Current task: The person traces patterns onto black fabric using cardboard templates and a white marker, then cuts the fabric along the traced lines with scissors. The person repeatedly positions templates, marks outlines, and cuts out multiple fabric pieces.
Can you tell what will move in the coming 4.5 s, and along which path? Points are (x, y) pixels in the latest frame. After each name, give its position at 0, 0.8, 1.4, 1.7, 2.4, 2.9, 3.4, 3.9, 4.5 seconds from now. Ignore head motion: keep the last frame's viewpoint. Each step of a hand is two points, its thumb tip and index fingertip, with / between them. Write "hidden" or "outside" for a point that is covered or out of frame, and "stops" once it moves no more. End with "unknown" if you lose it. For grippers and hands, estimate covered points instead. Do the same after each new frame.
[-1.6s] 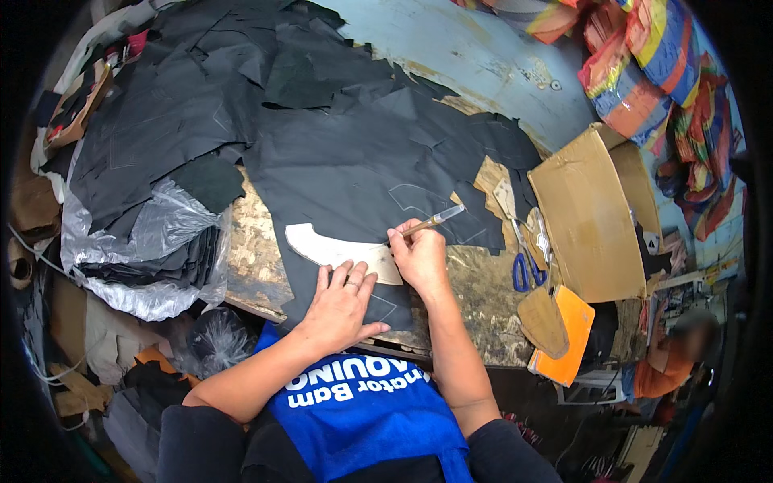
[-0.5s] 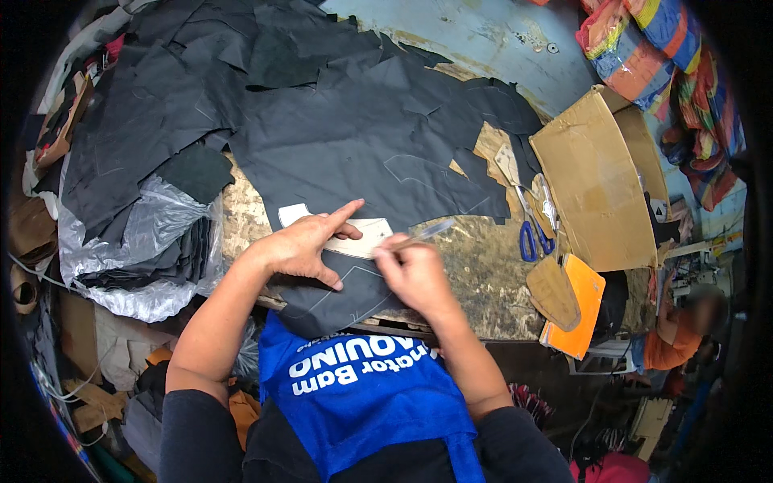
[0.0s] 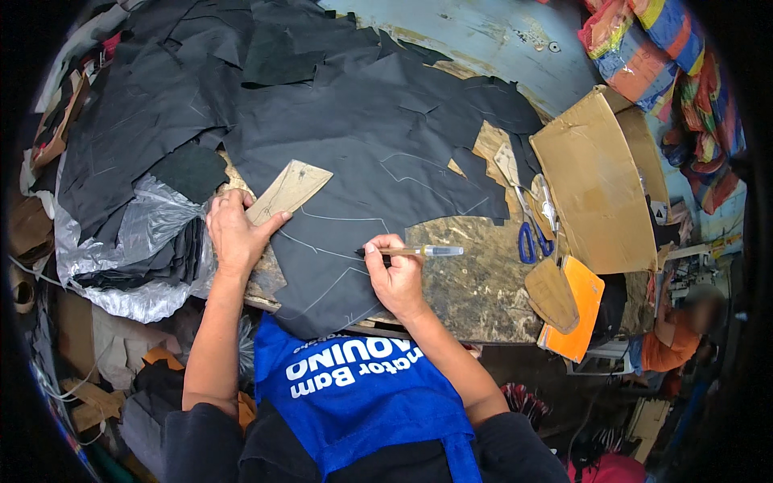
white marking pen: (413, 251) (410, 255) (355, 340) (360, 390) (498, 257) (411, 357) (446, 301) (451, 284) (428, 282)
long curved cardboard template: (273, 200) (268, 190) (239, 107) (297, 208) (270, 192) (315, 311) (339, 302) (341, 260) (344, 258)
large black fabric sheet with traced outlines: (335, 157) (335, 157) (338, 152) (352, 192) (364, 216) (367, 206) stops
left hand: (283, 216)/(248, 206) (263, 204)/(243, 209) (230, 149)/(226, 140) (286, 233)/(284, 194) (273, 228)/(253, 176) (348, 323)/(345, 331) (376, 401)/(363, 381) (386, 346)/(372, 287) (388, 339)/(366, 279)
right hand: (367, 247)/(370, 247) (372, 245)/(372, 246) (339, 335)/(328, 322) (339, 389)/(332, 378) (485, 243)/(500, 233) (369, 353)/(378, 335) (407, 292)/(414, 281) (435, 249)/(441, 247) (410, 263)/(426, 248)

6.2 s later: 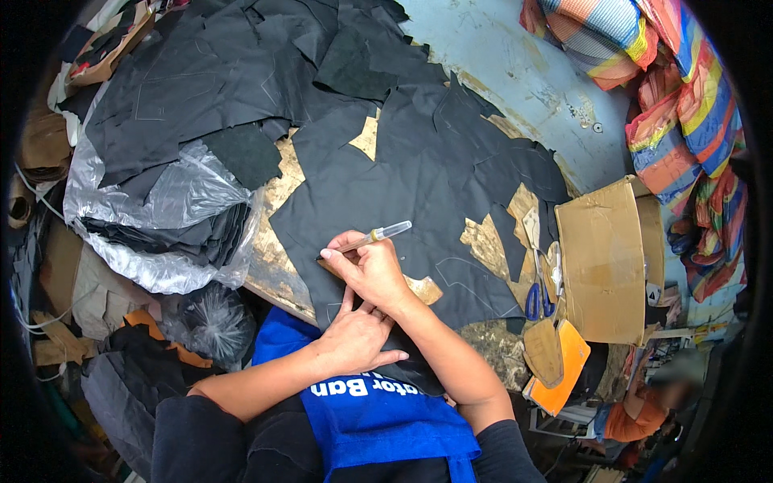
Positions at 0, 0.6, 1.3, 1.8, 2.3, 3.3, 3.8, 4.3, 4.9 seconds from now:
white marking pen: (368, 238) (420, 252) (472, 295) (404, 300) (408, 283) (472, 327) (541, 389) (539, 383) (556, 386)
long curved cardboard template: (382, 281) (370, 270) (373, 274) (374, 277) (379, 265) (358, 235) (518, 332) (533, 348) (551, 359)
left hand: (399, 356)/(391, 300) (400, 354)/(397, 295) (395, 349)/(393, 296) (425, 242)/(396, 250) (383, 270)/(391, 239) (329, 242)/(322, 223) (366, 301)/(368, 269) (317, 248)/(293, 194) (312, 237)/(281, 182)
right hand: (323, 254)/(331, 252) (387, 252)/(393, 253) (441, 285)/(442, 289) (384, 301)/(389, 296) (353, 287)/(353, 287) (454, 294)/(449, 281) (534, 355)/(553, 350) (534, 369)/(561, 372) (553, 376)/(576, 383)

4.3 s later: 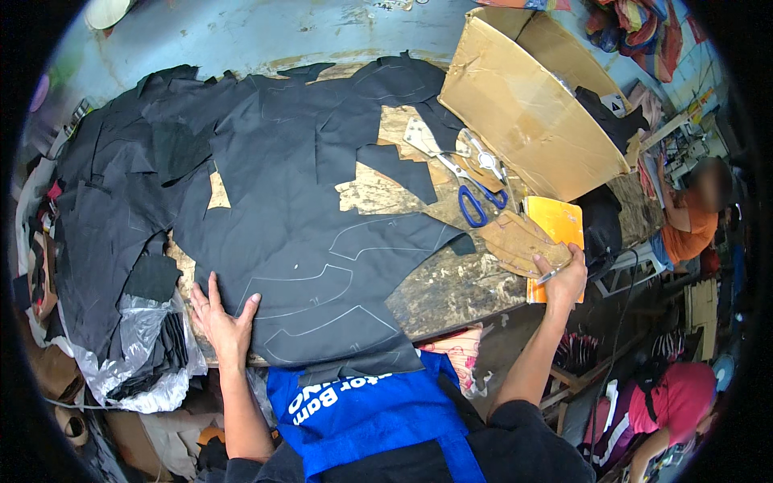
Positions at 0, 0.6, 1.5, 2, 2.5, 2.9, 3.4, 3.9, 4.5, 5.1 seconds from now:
white marking pen: (556, 272) (578, 263) (563, 261) (546, 252) (451, 193) (426, 169) (434, 161) (442, 253) (461, 236) (366, 210)
long curved cardboard template: (522, 243) (551, 241) (544, 237) (545, 234) (548, 244) stops
angular cardboard template with punched holes: (420, 136) (420, 136) (420, 136) (420, 136) (420, 136) (419, 131) (421, 186) (437, 274) (441, 265) (352, 247)
large black fabric sheet with traced outlines: (294, 245) (294, 245) (294, 245) (294, 245) (294, 245) (294, 244) (290, 264) (315, 266) (332, 269) (319, 273)
stack of brown cardboard templates: (527, 237) (556, 234) (551, 231) (553, 229) (554, 236) stops
left hand: (253, 300)/(207, 275) (244, 294)/(194, 274) (245, 296)/(193, 274) (241, 296)/(191, 275) (238, 300)/(188, 278) (218, 300)/(180, 286) (222, 332)/(188, 299) (234, 333)/(224, 302) (253, 337)/(232, 306) (242, 339)/(220, 301)
right hand: (540, 262)/(571, 246) (567, 255)/(598, 247) (562, 244)/(594, 237) (550, 231)/(572, 222) (452, 165)/(451, 152) (428, 146)/(420, 133) (405, 149)/(402, 146) (415, 249)/(426, 236) (420, 230)/(431, 217) (325, 206)/(339, 201)

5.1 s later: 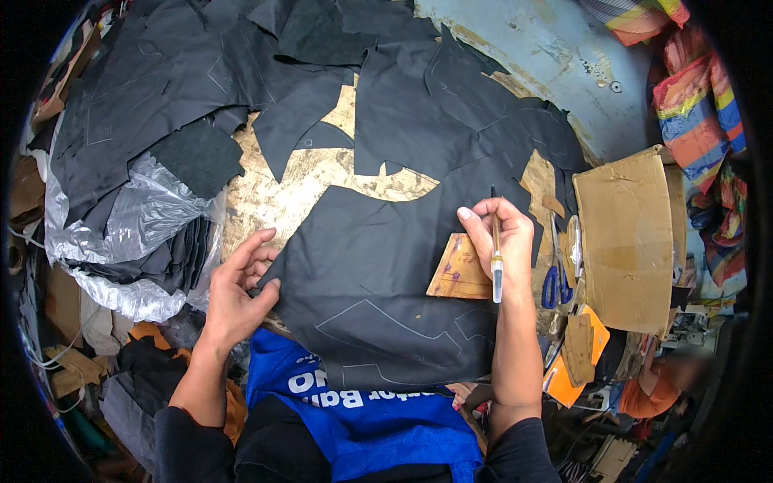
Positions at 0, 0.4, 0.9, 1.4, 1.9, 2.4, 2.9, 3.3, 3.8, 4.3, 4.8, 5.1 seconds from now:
white marking pen: (495, 245) (448, 225) (448, 228) (446, 236) (391, 275) (397, 246) (359, 342) (384, 253) (394, 239) (480, 229) (376, 234) (435, 214)
angular cardboard template with punched holes: (461, 269) (431, 258) (428, 265) (418, 273) (352, 255) (330, 244) (340, 245) (329, 242) (334, 238) (339, 236) stops
large black fabric sheet with traced outlines: (399, 266) (392, 272) (389, 273) (379, 272) (399, 278) (411, 274) stops
left hand: (272, 287)/(270, 231) (325, 244)/(352, 206) (315, 246)/(344, 194) (312, 230)/(323, 179) (289, 254)/(280, 234) (292, 253)/(286, 232) (279, 232)/(280, 223) (306, 252)/(291, 222) (310, 249)/(291, 221) (317, 253)/(321, 233) (417, 330)/(380, 270) (409, 334)/(387, 266)
right hand: (460, 213)/(473, 216) (415, 212)/(420, 187) (412, 218)/(419, 189) (395, 224)/(415, 193) (359, 271)/(379, 242) (369, 234)/(387, 208) (333, 301)/(337, 288) (349, 251)/(367, 214) (361, 231)/(387, 195) (479, 199)/(447, 185) (337, 270)/(337, 264) (393, 201)/(395, 187)

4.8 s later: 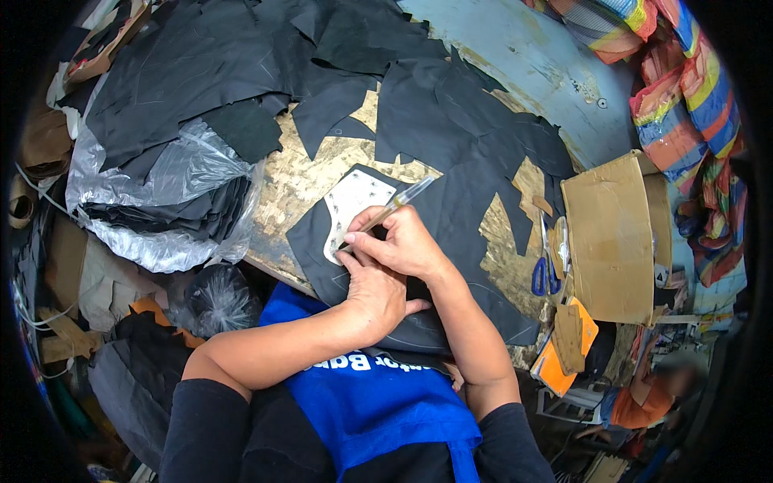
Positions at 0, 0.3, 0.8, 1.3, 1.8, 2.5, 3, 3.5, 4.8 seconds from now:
white marking pen: (391, 208) (439, 199) (427, 218) (444, 206) (370, 227) (348, 216) (382, 165) (390, 159) (386, 252)
left hand: (419, 304)/(389, 248) (411, 307)/(395, 244) (410, 310)/(391, 248) (412, 309)/(400, 246) (412, 312)/(400, 258) (414, 310)/(404, 256) (399, 301)/(384, 239) (387, 274)/(365, 227) (335, 228)/(361, 221)
right hand: (356, 235)/(355, 232) (405, 185)/(407, 175) (390, 207)/(398, 184) (400, 190)/(400, 180) (338, 258)/(346, 253) (322, 238)/(332, 234) (345, 175)/(351, 180) (368, 158)/(373, 166) (353, 264)/(357, 267)

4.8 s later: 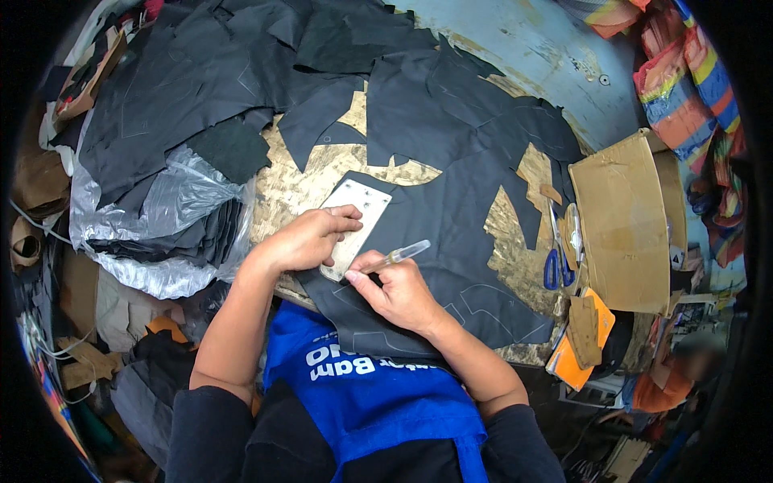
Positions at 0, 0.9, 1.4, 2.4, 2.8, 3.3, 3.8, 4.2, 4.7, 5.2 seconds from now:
white marking pen: (386, 261) (421, 184) (392, 193) (522, 273) (513, 265) (536, 272) (573, 299) (595, 280) (485, 273) (481, 274)
angular cardboard template with punched holes: (351, 222) (293, 213) (285, 205) (478, 232) (481, 222) (515, 239) (560, 264) (571, 272) stops
second black fabric sheet with faint outlines: (163, 100) (163, 100) (163, 100) (163, 100) (163, 100) (163, 100) (163, 100) (163, 100) (163, 100) (189, 84)
left hand: (334, 239)/(360, 228) (297, 227)/(261, 197) (290, 220)/(263, 188) (329, 236)/(309, 211) (323, 219)/(317, 210) (324, 216)/(316, 205) (323, 214)/(314, 204) (335, 214)/(325, 202) (171, 123)/(130, 117) (116, 123)/(103, 100)
right hand: (352, 276)/(358, 278) (385, 173)/(380, 176) (354, 194)/(355, 197) (494, 238)/(510, 227) (496, 233)/(515, 220) (530, 251)/(544, 240) (578, 272)/(591, 263) (604, 263)/(615, 259) (465, 259)/(482, 238) (464, 258)/(480, 239)

